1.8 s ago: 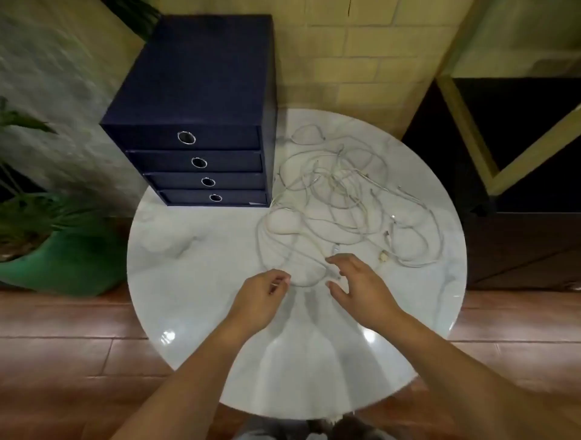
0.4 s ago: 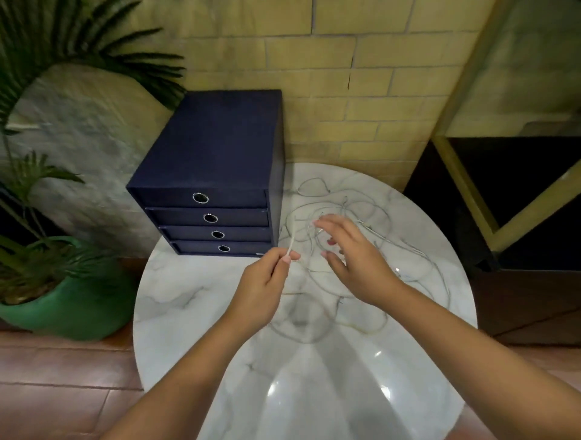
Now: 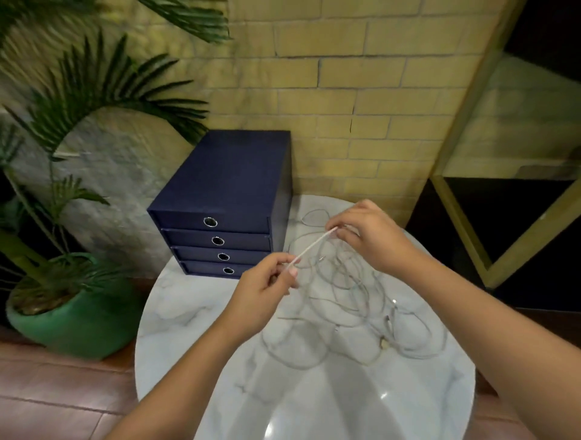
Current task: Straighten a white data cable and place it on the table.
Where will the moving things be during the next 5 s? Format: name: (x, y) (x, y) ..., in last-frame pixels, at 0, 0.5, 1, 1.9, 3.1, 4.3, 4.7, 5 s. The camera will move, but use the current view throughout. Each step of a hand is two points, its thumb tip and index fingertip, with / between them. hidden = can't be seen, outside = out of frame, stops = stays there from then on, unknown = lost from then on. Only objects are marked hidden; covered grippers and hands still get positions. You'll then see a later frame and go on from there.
white data cable: (313, 244) (315, 223) (309, 241) (316, 223) (303, 243) (304, 237) (314, 236) (309, 233)
left hand: (295, 269)/(301, 261) (294, 244)/(303, 237) (281, 236)/(294, 245) (306, 234)/(310, 261) (273, 236)/(287, 246) (260, 230)/(271, 230) (300, 235)/(299, 242) (258, 234)/(264, 240)
right hand: (331, 231)/(327, 229) (336, 221)/(330, 217) (327, 238)/(324, 241) (328, 215)/(327, 221) (341, 239)/(320, 240) (338, 241)/(337, 246) (329, 237)/(329, 236) (353, 232)/(354, 236)

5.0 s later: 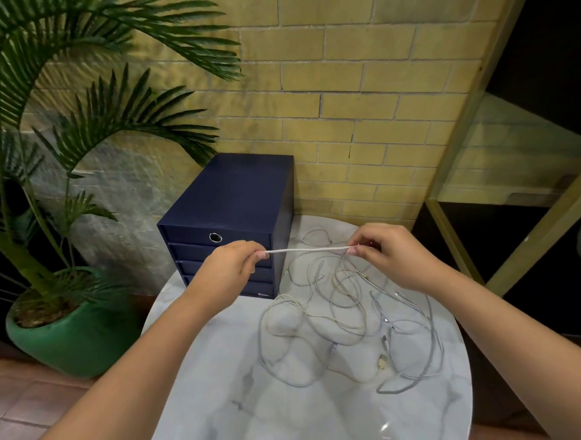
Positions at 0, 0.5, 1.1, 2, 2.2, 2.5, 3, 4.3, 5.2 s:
white data cable: (307, 249) (313, 245) (320, 239) (321, 249) (320, 246) (315, 240) (318, 242) (321, 248) (318, 244)
left hand: (260, 249)/(266, 256) (291, 247)/(292, 251) (298, 239)/(303, 236) (321, 252)/(314, 245) (304, 239)/(298, 242) (292, 235)/(301, 239) (284, 243)/(284, 251) (305, 235)/(305, 241) (298, 235)/(298, 244)
right hand: (347, 249)/(348, 253) (332, 241)/(334, 247) (342, 240)/(339, 245) (331, 240)/(325, 254) (329, 254)/(326, 250) (336, 241)/(333, 247) (355, 239)/(352, 243) (343, 253)/(339, 257) (331, 250)/(335, 254)

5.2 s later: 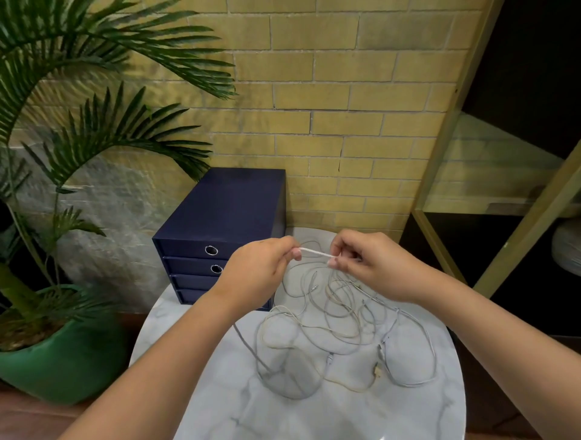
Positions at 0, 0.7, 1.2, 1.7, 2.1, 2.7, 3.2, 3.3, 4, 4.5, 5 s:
white data cable: (316, 253) (299, 259) (295, 266) (279, 276) (298, 288) (277, 291) (290, 296) (290, 296) (275, 291) (299, 303) (295, 310)
left hand: (297, 246)/(296, 254) (243, 262)/(228, 279) (273, 257)/(266, 272) (225, 258)/(221, 271) (292, 289)/(290, 301) (232, 261)/(228, 275) (268, 288)/(261, 300) (266, 282)/(253, 300) (244, 271)/(234, 290) (286, 298)/(270, 315) (277, 297)/(278, 309)
right hand: (329, 259)/(332, 262) (356, 254)/(357, 263) (315, 271)/(316, 283) (328, 294)/(327, 301) (303, 290)/(305, 300) (329, 320)/(330, 331) (322, 308)/(324, 323) (319, 311)/(320, 325) (312, 308)/(317, 325) (312, 313)/(319, 320) (319, 326)/(306, 335)

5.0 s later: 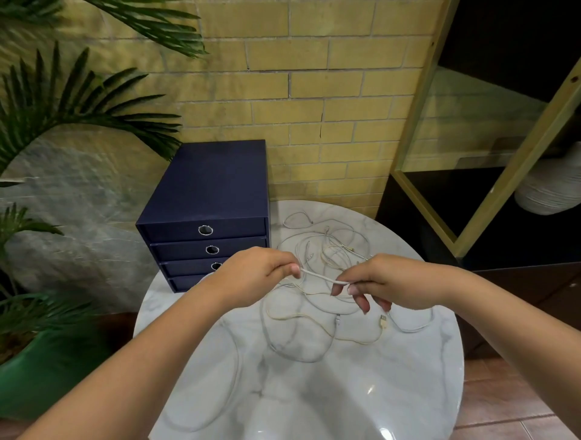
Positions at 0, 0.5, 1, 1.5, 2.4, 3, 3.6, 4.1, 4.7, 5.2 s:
white data cable: (316, 275) (325, 277) (314, 318) (328, 364) (308, 382) (259, 367) (269, 355) (267, 350) (261, 361) (271, 366)
left hand: (295, 265)/(296, 277) (314, 276)/(313, 283) (250, 311)/(246, 325) (280, 359)/(281, 355) (292, 361)/(292, 361) (175, 342)/(170, 347) (155, 316)/(163, 311) (137, 311)/(139, 319) (138, 325)/(145, 318) (152, 323)/(156, 298)
right hand: (345, 286)/(332, 297) (343, 277)/(344, 292) (442, 318)/(440, 323) (481, 349)/(468, 344) (344, 369)/(341, 361) (350, 362)/(344, 362) (361, 366)/(356, 370) (365, 367)/(357, 368) (367, 376)/(357, 378) (353, 378)/(355, 375)

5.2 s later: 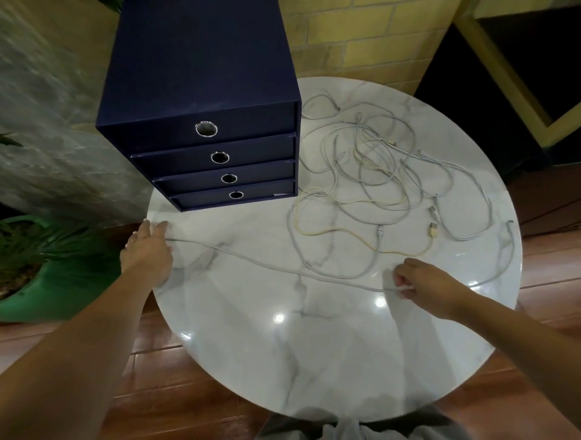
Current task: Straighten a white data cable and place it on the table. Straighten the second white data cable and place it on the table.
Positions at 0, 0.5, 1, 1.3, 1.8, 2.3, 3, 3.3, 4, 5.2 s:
white data cable: (300, 274) (344, 289) stops
white data cable: (292, 236) (292, 236) (294, 241) (340, 220) (374, 133) (393, 24) outside outside outside outside
left hand: (165, 247)/(162, 220) (274, 250)/(279, 241) (368, 265)/(361, 262) (364, 227)/(359, 228) (395, 126)/(399, 118) (336, 87)/(337, 100) outside outside (362, 88)/(370, 95) outside
right hand: (402, 291)/(405, 289) (413, 269)/(416, 264) (422, 253)/(423, 258) (426, 243)/(426, 243) (405, 150)/(402, 154) (498, 23)/(491, 35) (429, 33)/(416, 22) (416, 2)/outside outside outside

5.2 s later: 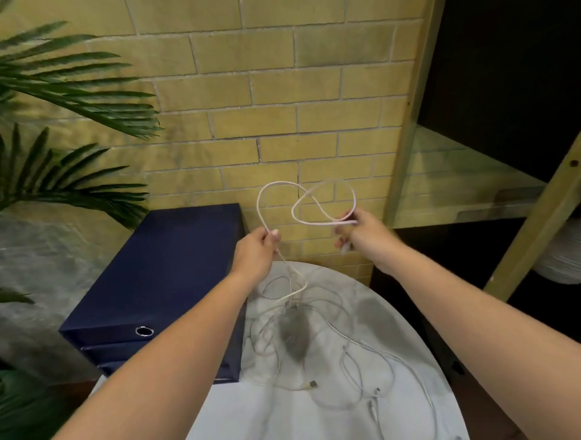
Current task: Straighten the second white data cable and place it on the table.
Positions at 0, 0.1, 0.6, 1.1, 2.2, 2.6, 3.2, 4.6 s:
white data cable: (300, 191) (292, 217) (279, 210) (277, 181) (275, 203) (277, 220) (271, 245) (279, 262)
left hand: (273, 230)/(279, 246) (275, 214)/(283, 227) (256, 171)/(268, 185) (283, 218)/(276, 212) (247, 190)/(253, 229) (250, 225)/(259, 243) (234, 241)/(245, 256) (265, 269)/(274, 295)
right hand: (333, 224)/(336, 223) (311, 249)/(316, 246) (289, 264)/(296, 255) (306, 206)/(309, 210) (295, 228)/(293, 224) (297, 216)/(304, 228) (294, 245)/(302, 256) (283, 256)/(287, 261)

